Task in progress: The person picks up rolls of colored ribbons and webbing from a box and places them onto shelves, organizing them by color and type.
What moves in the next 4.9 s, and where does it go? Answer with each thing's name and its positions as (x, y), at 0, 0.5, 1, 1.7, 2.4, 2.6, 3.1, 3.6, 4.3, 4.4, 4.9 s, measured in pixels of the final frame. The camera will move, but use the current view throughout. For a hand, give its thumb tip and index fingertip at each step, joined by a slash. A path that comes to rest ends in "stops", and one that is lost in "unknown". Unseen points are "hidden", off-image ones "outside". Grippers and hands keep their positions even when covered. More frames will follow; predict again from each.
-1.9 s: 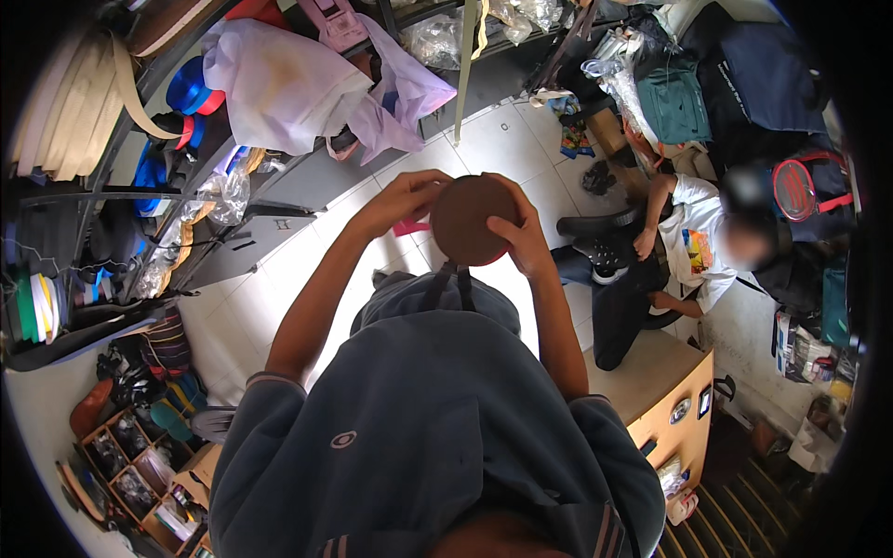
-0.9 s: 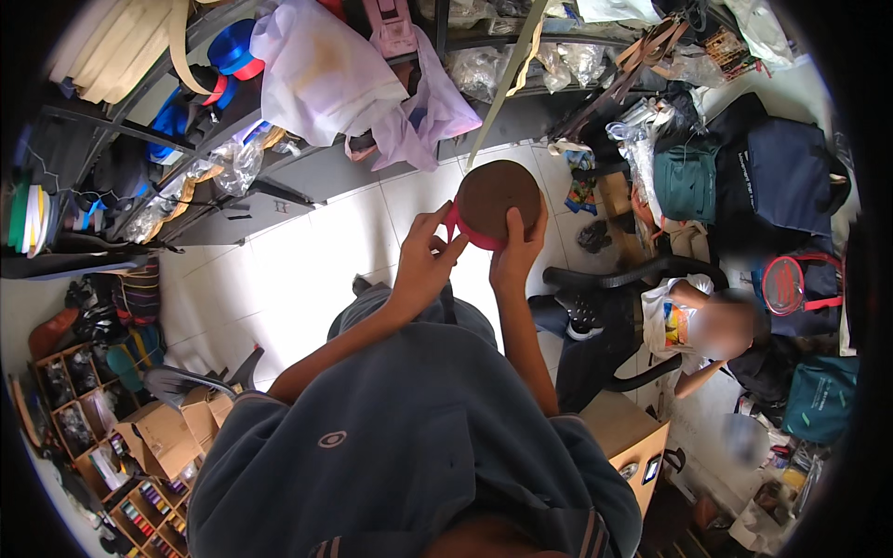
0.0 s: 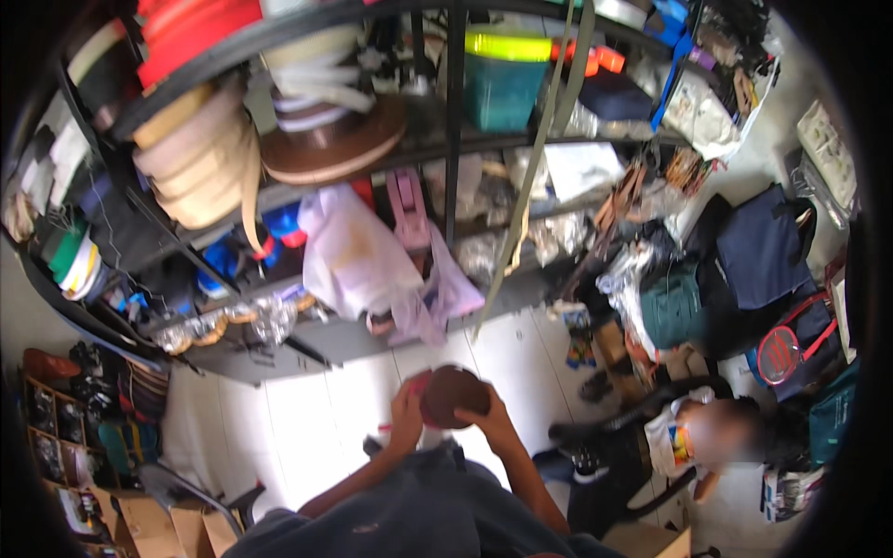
brown webbing roll: (455, 395) (448, 366) (535, 302) outside outside outside outside hidden hidden hidden hidden
pink webbing roll: (426, 403) (420, 381) (441, 333) (484, 302) (544, 281) (546, 284) (551, 277) (603, 216) (594, 220) (591, 224) (584, 233)
left hand: (416, 387)/(427, 373) (403, 361)/(412, 345) (417, 319)/(427, 308) (463, 287)/(472, 278) (524, 264)/(528, 259) (525, 267)/(531, 259) (530, 257)/(536, 250) (587, 193)/(594, 183) (577, 233)/(577, 212) (571, 234)/(570, 214) (568, 254)/(562, 223)
right hand: (455, 413)/(470, 382) (452, 373)/(470, 355) (554, 300)/(548, 296) outside outside outside (657, 3)/(669, 1) (604, 223)/(602, 200) (621, 214)/(611, 195) (628, 207)/(608, 198) (603, 236)/(609, 205)

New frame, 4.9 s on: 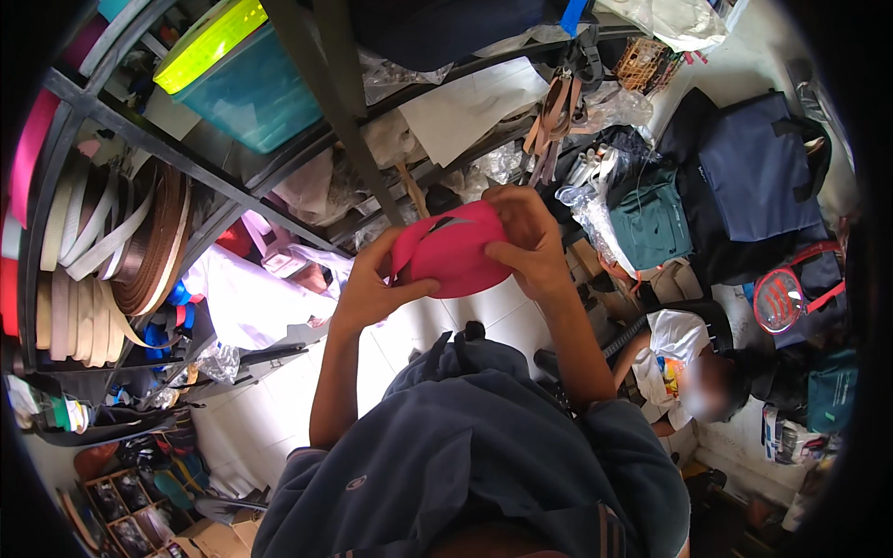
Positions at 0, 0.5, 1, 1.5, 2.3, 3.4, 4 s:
pink webbing roll: (453, 251) (461, 261) (464, 278) (429, 243) (389, 252) (456, 279) (491, 244)
left hand: (435, 285)/(425, 232) (434, 281)/(421, 244) (449, 285)/(444, 239) (412, 245)/(406, 225) (370, 251)/(359, 221) (448, 279)/(427, 242) (449, 255)/(444, 240)
right hand: (481, 256)/(491, 194) (480, 258)/(502, 199) (463, 277)/(466, 220) (515, 239)/(522, 226) (463, 263)/(455, 250) (472, 253)/(455, 210) (504, 234)/(501, 199)

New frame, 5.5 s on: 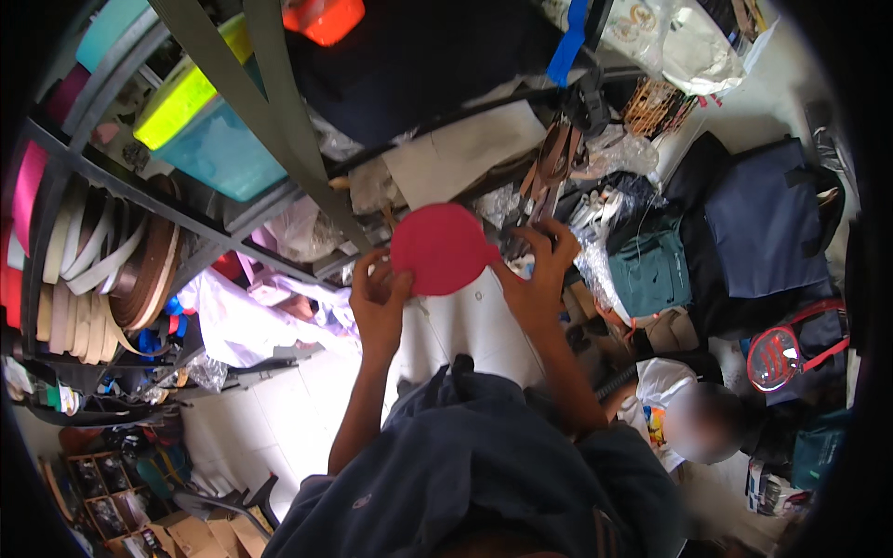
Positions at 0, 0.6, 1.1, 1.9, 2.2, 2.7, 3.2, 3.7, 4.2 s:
pink webbing roll: (440, 248) (444, 258) (476, 294) (466, 252) (504, 219) hidden hidden hidden hidden
left hand: (407, 277)/(385, 252) (421, 286)/(396, 267) (451, 301)/(427, 258) (430, 267)/(409, 234) (461, 266)/(415, 189) unknown
right hand: (496, 256)/(520, 236) (497, 261)/(495, 238) (454, 254)/(428, 199) (476, 260)/(480, 204) (525, 201)/(549, 121) unknown

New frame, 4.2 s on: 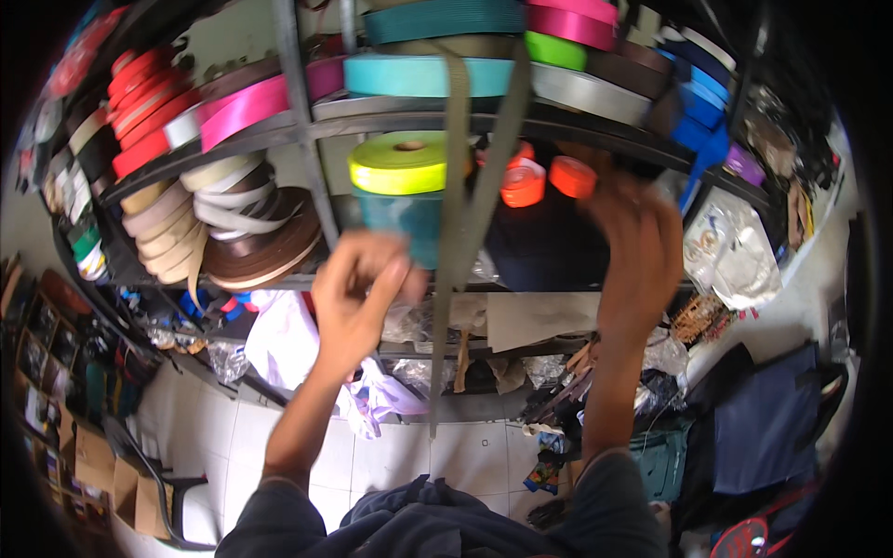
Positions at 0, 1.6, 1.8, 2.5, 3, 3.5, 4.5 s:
left hand: (399, 262)/(398, 249) outside outside (110, 526)/(113, 525) (137, 511)/(139, 513) (163, 516)/(162, 516) (159, 512)/(157, 507)
right hand: (646, 210)/(631, 183) (141, 490)/(145, 497) (130, 493)/(135, 501) (120, 482)/(125, 489) (131, 476)/(136, 484) (168, 482)/(166, 478) (150, 487)/(151, 476)

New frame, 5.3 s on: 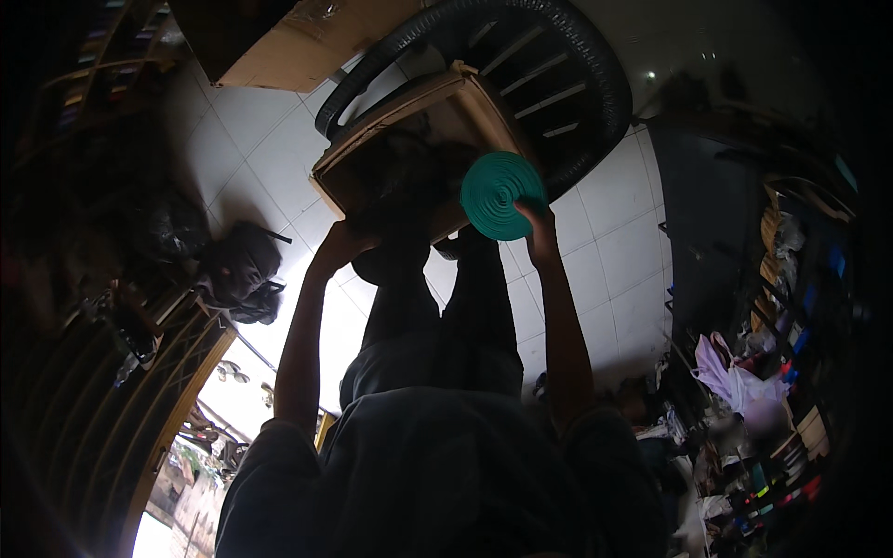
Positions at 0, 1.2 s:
green webbing roll: (502, 195) (547, 359)
black webbing roll: (389, 248) (422, 254)
left hand: (379, 241)/(368, 219) (397, 245)/(416, 213)
right hand: (518, 208)/(516, 192) (568, 404)/(567, 365)

